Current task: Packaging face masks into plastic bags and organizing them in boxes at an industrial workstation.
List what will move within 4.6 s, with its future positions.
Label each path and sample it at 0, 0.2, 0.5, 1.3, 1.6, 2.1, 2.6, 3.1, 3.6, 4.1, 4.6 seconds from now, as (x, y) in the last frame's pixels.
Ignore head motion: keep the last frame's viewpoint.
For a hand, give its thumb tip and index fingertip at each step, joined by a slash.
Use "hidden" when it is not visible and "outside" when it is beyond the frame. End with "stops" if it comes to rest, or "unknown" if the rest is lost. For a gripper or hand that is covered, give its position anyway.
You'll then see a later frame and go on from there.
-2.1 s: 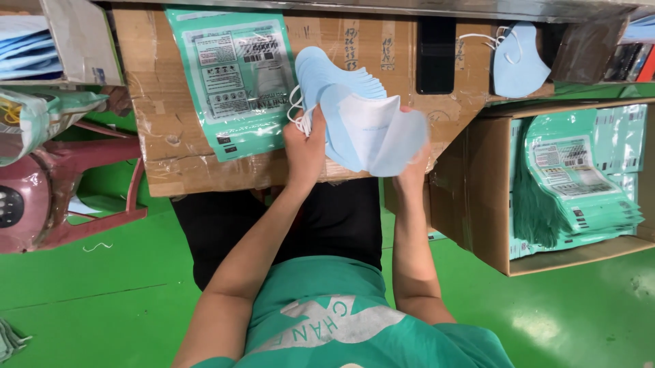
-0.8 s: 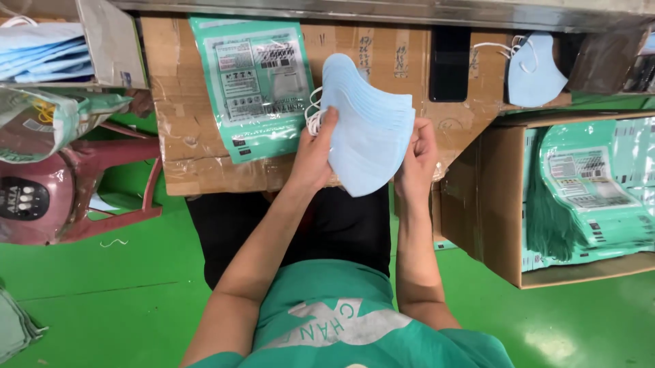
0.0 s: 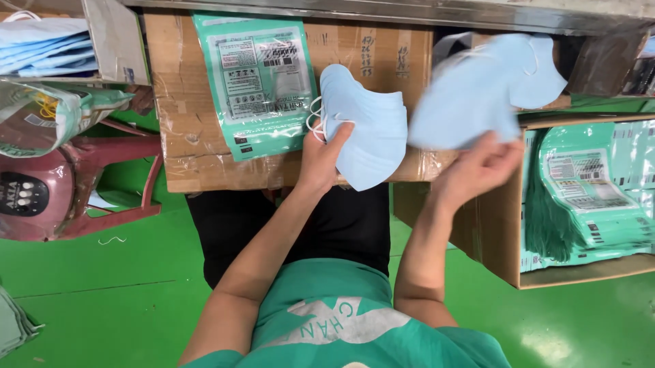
stack of blue face masks: (364, 128) (371, 131) (383, 118) (362, 109) (369, 110) (348, 97) (341, 90) (338, 89) (343, 99) (381, 117) (398, 138)
blue face mask: (466, 97) (425, 92) hidden hidden hidden hidden hidden hidden hidden hidden hidden
left hand: (348, 127)/(347, 115) (352, 127)/(348, 104) (355, 124)/(323, 91) (368, 148)/(369, 129) (364, 135)/(364, 135) (339, 124)/(345, 133) (327, 115)/(343, 124) (322, 117)/(337, 137) (330, 122)/(339, 127) (352, 120)/(356, 114) (388, 162)/(376, 101)
right hand: (480, 128)/(486, 133) (449, 127)/(457, 123) (403, 133)/(424, 113) (383, 127)/(384, 129) (416, 127)/(409, 133) (452, 131)/(445, 125) (466, 132)/(464, 133) (472, 129)/(454, 116) (420, 127)/(429, 127) (444, 129)/(432, 104) (380, 153)/(425, 109)

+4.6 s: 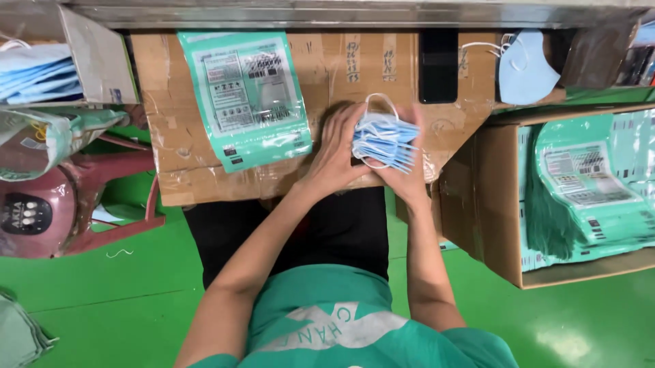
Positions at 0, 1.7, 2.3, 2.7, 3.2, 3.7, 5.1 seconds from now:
stack of blue face masks: (386, 140) (377, 68) (379, 74) stops
stack of blue face masks: hidden outside (377, 157) (360, 141) (352, 147) (349, 135) (343, 139)
left hand: (378, 164)/(360, 105) outside (368, 186)/(347, 120) (356, 160)/(349, 127) (349, 171)/(339, 140) (315, 139)/(318, 131) (253, 144)/(255, 129)
right hand: (369, 155)/(412, 110) (393, 55)/(413, 38) (361, 176)/(397, 124) (382, 155)/(414, 122) (376, 141)/(373, 144) (439, 140)/(422, 122) (364, 134)/(364, 117)

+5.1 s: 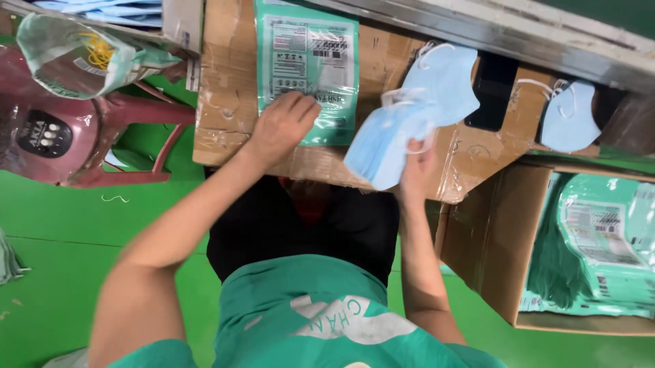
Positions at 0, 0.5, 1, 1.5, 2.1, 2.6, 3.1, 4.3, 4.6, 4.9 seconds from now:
stack of blue face masks: (389, 141) (341, 135) (338, 140) (357, 129) (363, 118) (365, 172) (364, 175) hidden hidden hidden
green printed plastic bag: (308, 72) (287, 57) (304, 51) (343, 76) (362, 114) (370, 166) (372, 167) hidden hidden hidden
stack of blue face masks: hidden hidden hidden hidden hidden hidden hidden (411, 159) (393, 162) (397, 165)
left hand: (307, 122)/(315, 108) (311, 108)/(313, 98) (316, 115)/(314, 104) (335, 134)/(335, 123) (378, 200)/(387, 190) (329, 141)/(332, 129) (350, 152)/(349, 149) (388, 166)/(398, 142) (379, 179)/(372, 114) (387, 190)/(380, 124)
right hand: (413, 141)/(415, 125) (359, 124)/(361, 110) (350, 131)/(365, 124) (365, 129)/(395, 108) (390, 149)/(390, 145) (417, 155)/(430, 140) (406, 149)/(406, 147) (409, 169)/(461, 127) (389, 177)/(438, 135) (383, 179)/(446, 132)

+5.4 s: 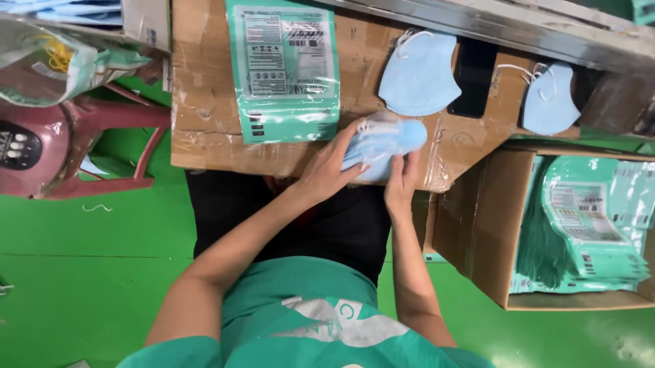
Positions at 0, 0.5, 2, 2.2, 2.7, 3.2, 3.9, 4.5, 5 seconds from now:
stack of blue face masks: (382, 146) (321, 128) (347, 84) (344, 93) (354, 154) (353, 168) hidden hidden hidden
green printed plastic bag: (286, 70) (283, 40) (335, 72) (337, 84) (357, 146) (356, 161) outside hidden hidden
blue face mask: hidden hidden hidden hidden hidden hidden hidden (403, 109) (379, 158)
left hand: (363, 163)/(355, 119) (290, 111)/(297, 96) (347, 147)/(348, 137) (364, 192)/(370, 181) (326, 136)/(324, 124) (334, 142)/(332, 138) (347, 139)/(334, 94) (362, 128)/(356, 92) (373, 147)/(376, 143)
right hand: (392, 158)/(401, 134) (349, 119)/(349, 101) (359, 137)/(354, 131) (377, 130)/(374, 122) (411, 130)/(427, 115) (395, 135)/(398, 132) (551, 26)/(566, 22) (429, 114)/(444, 91) (385, 153)/(400, 136)

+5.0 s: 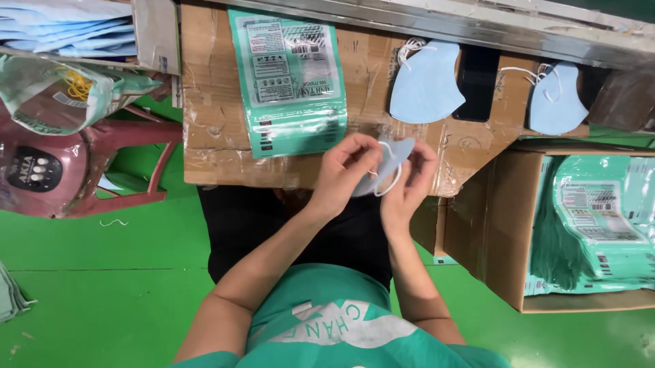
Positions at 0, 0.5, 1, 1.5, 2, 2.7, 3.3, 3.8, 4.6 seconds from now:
blue face mask: (384, 166) (370, 167) (397, 148) (413, 154) (396, 150) (393, 150) (472, 148) (479, 143) (479, 143)
blue face mask: hidden hidden hidden hidden hidden hidden hidden (425, 100) (400, 144)
left hand: (377, 155)/(380, 151) (345, 144)/(347, 139) (304, 128)/(309, 117) (343, 153)/(346, 125) (385, 198)/(383, 158) (367, 148)/(377, 130) (409, 104)/(392, 57) (386, 118)/(370, 79) (392, 174)/(389, 125)
right hand: (389, 161)/(403, 143) (415, 166)/(414, 149) (491, 172)/(488, 159) (493, 173)/(490, 161) (429, 171)/(421, 159) (410, 148)/(415, 130) (480, 145)/(505, 130) (445, 108)/(458, 101) (417, 143)/(416, 147)

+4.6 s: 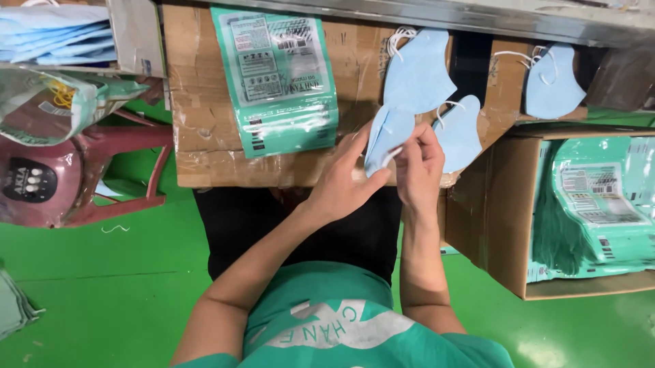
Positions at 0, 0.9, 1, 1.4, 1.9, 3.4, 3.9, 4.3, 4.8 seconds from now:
blue face mask: (389, 138) (393, 162) (392, 161) (402, 154) (393, 152) (467, 139) stops
blue face mask: hidden hidden hidden (332, 115) (320, 109) (391, 140) (384, 127) (391, 147) (458, 140)
left hand: (382, 169)/(376, 119) (384, 163)/(384, 143) (382, 163)/(378, 151) (336, 129)/(337, 128) (324, 123)/(334, 117) (333, 127)/(340, 110) (316, 118)/(327, 96) (374, 159)/(369, 124) (406, 147)/(402, 106)
right hand: (407, 136)/(405, 141) (393, 157)/(395, 163) (390, 160)/(393, 165) (461, 152)/(446, 138) (458, 149)/(443, 135) (434, 147)/(423, 134) (449, 144)/(437, 125) (416, 154)/(409, 134) (471, 146)/(484, 140)

